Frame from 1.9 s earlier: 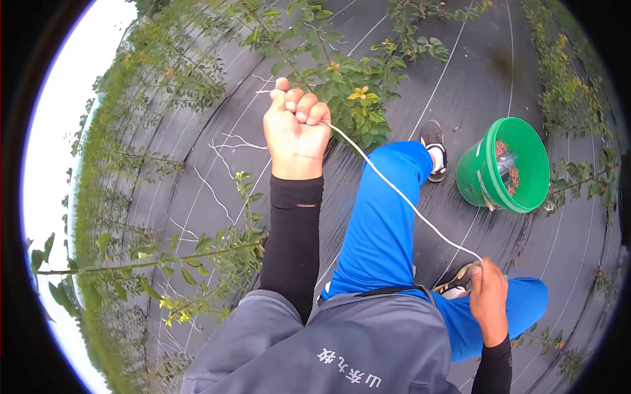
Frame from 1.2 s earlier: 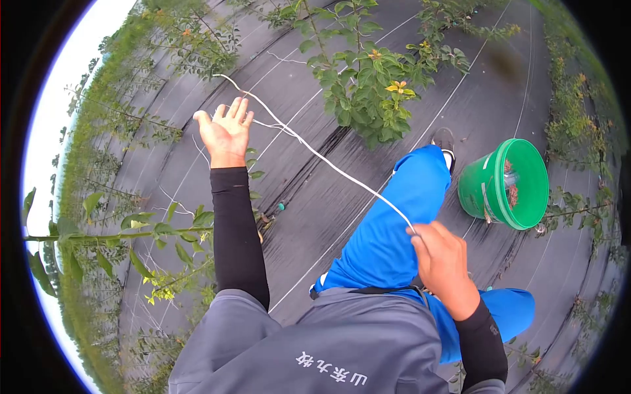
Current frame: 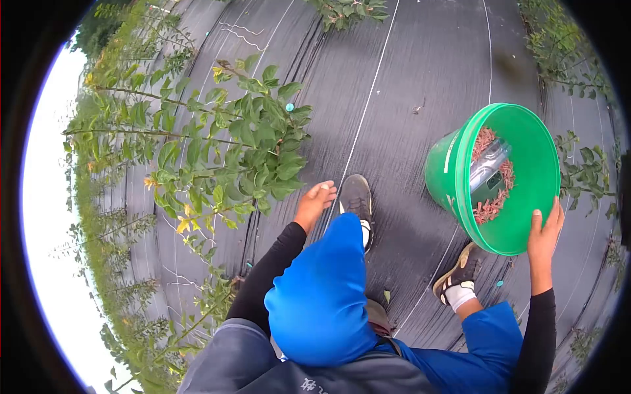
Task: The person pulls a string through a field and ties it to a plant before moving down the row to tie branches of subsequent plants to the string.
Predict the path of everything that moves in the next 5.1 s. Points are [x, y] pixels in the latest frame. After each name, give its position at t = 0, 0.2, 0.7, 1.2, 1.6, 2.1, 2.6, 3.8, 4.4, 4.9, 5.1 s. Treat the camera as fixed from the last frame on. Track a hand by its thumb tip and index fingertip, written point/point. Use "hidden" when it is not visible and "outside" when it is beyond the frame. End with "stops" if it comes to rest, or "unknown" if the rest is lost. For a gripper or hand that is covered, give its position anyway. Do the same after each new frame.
small pink clip: hidden hidden hidden hidden hidden [286, 156] hidden hidden hidden [281, 136] [311, 151]
left hand: [323, 187]/[327, 184] [301, 178]/[309, 174] [281, 213]/[281, 206] [254, 175]/[241, 161] [237, 217]/[223, 195] [238, 222]/[224, 200] [239, 221]/[224, 200] [239, 224]/[228, 202] [236, 223]/[223, 199] [236, 221]/[227, 198] [233, 217]/[226, 197]
right hand: [540, 213]/[557, 197] [536, 193]/[553, 173] [365, 219]/[367, 191] [327, 218]/[338, 207] [284, 158]/[286, 156] [287, 152]/[293, 149] [300, 142]/[299, 143] [275, 138]/[286, 134] [283, 139]/[282, 139] [276, 141]/[278, 137] [303, 145]/[303, 148]

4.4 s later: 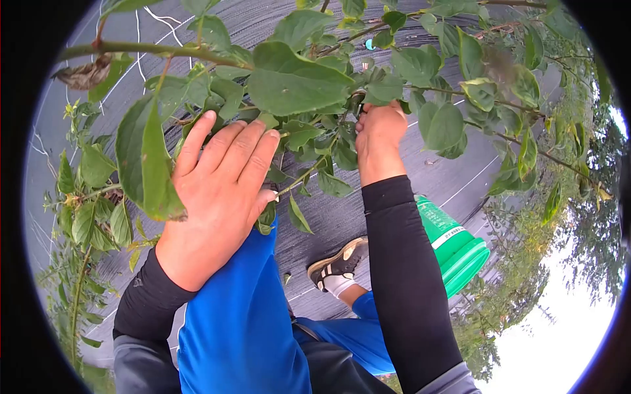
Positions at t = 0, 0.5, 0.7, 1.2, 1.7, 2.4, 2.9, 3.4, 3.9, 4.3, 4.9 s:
small pink clip: hidden [389, 104] [400, 160] hidden hidden hidden hidden hidden hidden hidden hidden
left hand: [259, 198]/[274, 135] [258, 189]/[276, 134] [251, 174]/[267, 124] [255, 187]/[267, 131] [248, 200]/[261, 138] [244, 197]/[247, 154] [245, 182]/[251, 144] [240, 183]/[247, 134] [234, 187]/[243, 139] [234, 192]/[232, 145] unknown
right hand: [375, 99]/[373, 96] [388, 108]/[391, 105] [409, 155]/[400, 150] [439, 96]/[429, 86] [439, 93]/[429, 86] [405, 67]/[399, 64] [365, 57]/[363, 59] [347, 68]/[348, 66] [330, 72]/[328, 67] [200, 74]/[204, 69] [345, 74]/[349, 71]

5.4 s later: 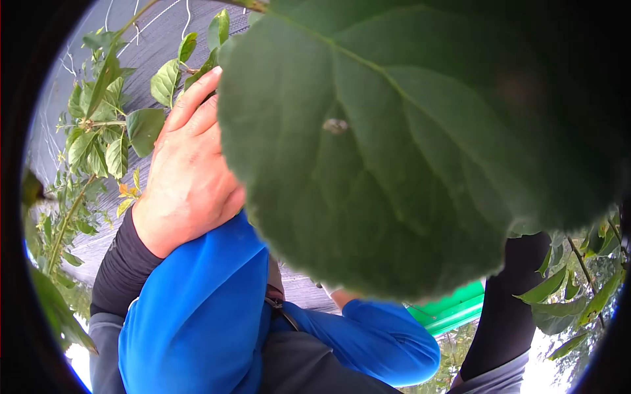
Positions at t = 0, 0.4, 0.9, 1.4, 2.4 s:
left hand: [254, 168]/[281, 115] [263, 164]/[281, 108] [243, 177]/[250, 126] [264, 171]/[277, 118] unknown
right hand: [429, 66]/[431, 65] [388, 42]/[391, 44] [376, 37]/[376, 39] [407, 65]/[404, 64] [397, 203]/[388, 195]

